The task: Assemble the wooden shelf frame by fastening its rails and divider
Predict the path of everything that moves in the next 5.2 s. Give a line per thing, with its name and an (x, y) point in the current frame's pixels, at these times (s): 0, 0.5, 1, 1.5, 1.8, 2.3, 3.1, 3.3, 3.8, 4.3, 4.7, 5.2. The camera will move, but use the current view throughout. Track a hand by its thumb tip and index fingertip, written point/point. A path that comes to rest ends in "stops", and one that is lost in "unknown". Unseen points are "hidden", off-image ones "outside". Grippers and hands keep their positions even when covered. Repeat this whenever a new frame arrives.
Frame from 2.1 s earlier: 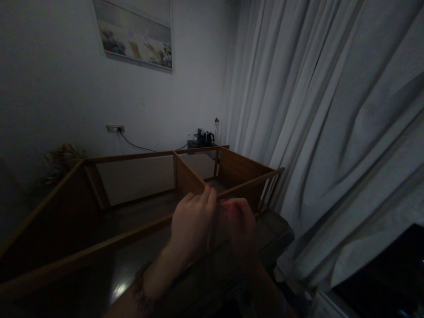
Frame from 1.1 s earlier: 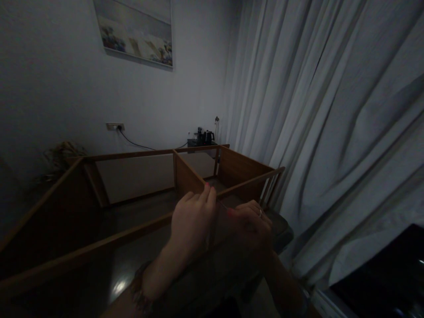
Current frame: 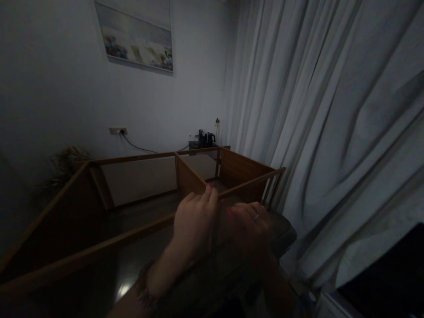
right hand: (229, 211)/(229, 213) (232, 212)/(241, 225) (229, 214)/(232, 231) (229, 210)/(230, 237) (232, 215)/(232, 211) (230, 211)/(226, 211) (230, 209)/(227, 211) (226, 209)/(224, 210) (223, 209)/(222, 208) (225, 211)/(225, 206) (230, 212)/(222, 216) (237, 220)/(231, 225)

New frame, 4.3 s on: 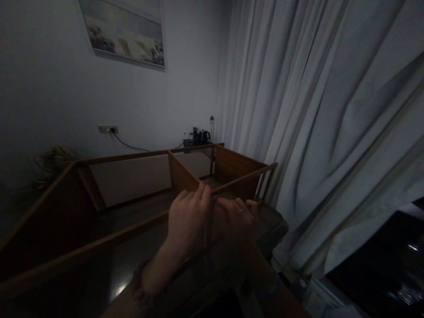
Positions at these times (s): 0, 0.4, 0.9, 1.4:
left hand: (201, 196)/(207, 191) (206, 197)/(207, 194) (211, 198)/(208, 192) (210, 197)/(208, 189)
right hand: (218, 207)/(218, 202) (223, 208)/(215, 212) (230, 215)/(224, 220) (235, 218)/(229, 226)

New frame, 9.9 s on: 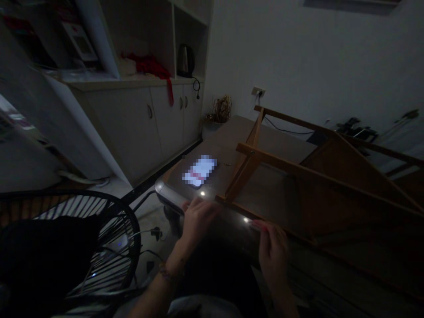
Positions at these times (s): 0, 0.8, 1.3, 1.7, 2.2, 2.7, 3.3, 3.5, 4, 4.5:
small metal hex key: hidden hidden (236, 211) (235, 210) (236, 210) (239, 212) (243, 202) (241, 202) (252, 195) (252, 195)
left hand: (219, 208)/(217, 210) (222, 208)/(225, 210) (224, 205)/(225, 206) (224, 203)/(224, 200) (225, 203)/(224, 202) (223, 204)/(224, 189) (225, 205)/(225, 193) (225, 205)/(225, 193) (225, 206)/(225, 192) (226, 205)/(222, 200)
right hand: (263, 230)/(254, 224) (241, 214)/(237, 211) (240, 215)/(235, 209) (238, 215)/(235, 209) (238, 215)/(234, 209) (247, 211)/(239, 210) (246, 201)/(240, 203) (245, 202)/(240, 205) (251, 194)/(244, 191) (255, 187)/(251, 192)

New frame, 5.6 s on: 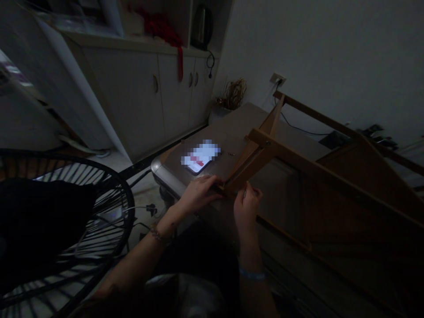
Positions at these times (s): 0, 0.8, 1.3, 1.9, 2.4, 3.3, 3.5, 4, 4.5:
wooden shelf frame: (344, 190) (345, 189) (346, 192) (349, 192) (359, 201) (361, 205) (360, 204) (358, 203) (357, 201)
small metal hex key: hidden hidden hidden (272, 229) (274, 189) (277, 133) (277, 132) (277, 133) hidden
left hand: (223, 197)/(222, 183) (223, 197)/(224, 181) (220, 196)/(219, 193) (222, 195)/(221, 196) stops
right hand: (243, 186)/(237, 183) (238, 190)/(234, 183) (241, 187)/(236, 181) (261, 206)/(255, 192) (266, 114)/(260, 130) (269, 135)/(261, 139) (266, 136)/(260, 139) (269, 136)/(259, 138) (272, 133)/(261, 142)

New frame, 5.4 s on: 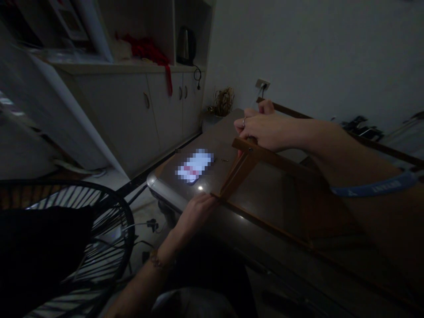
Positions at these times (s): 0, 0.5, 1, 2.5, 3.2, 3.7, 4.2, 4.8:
left hand: (218, 204)/(219, 206) (218, 203)/(219, 204) (219, 202)/(220, 204) (218, 205)/(221, 197) (216, 210)/(215, 203) stops
right hand: (248, 142)/(245, 148) (248, 145)/(245, 150) (250, 144)/(248, 150) (248, 147)/(246, 153) (246, 146)/(239, 151) (254, 139)/(236, 138) (303, 279)/(261, 244) (211, 272)/(205, 260)

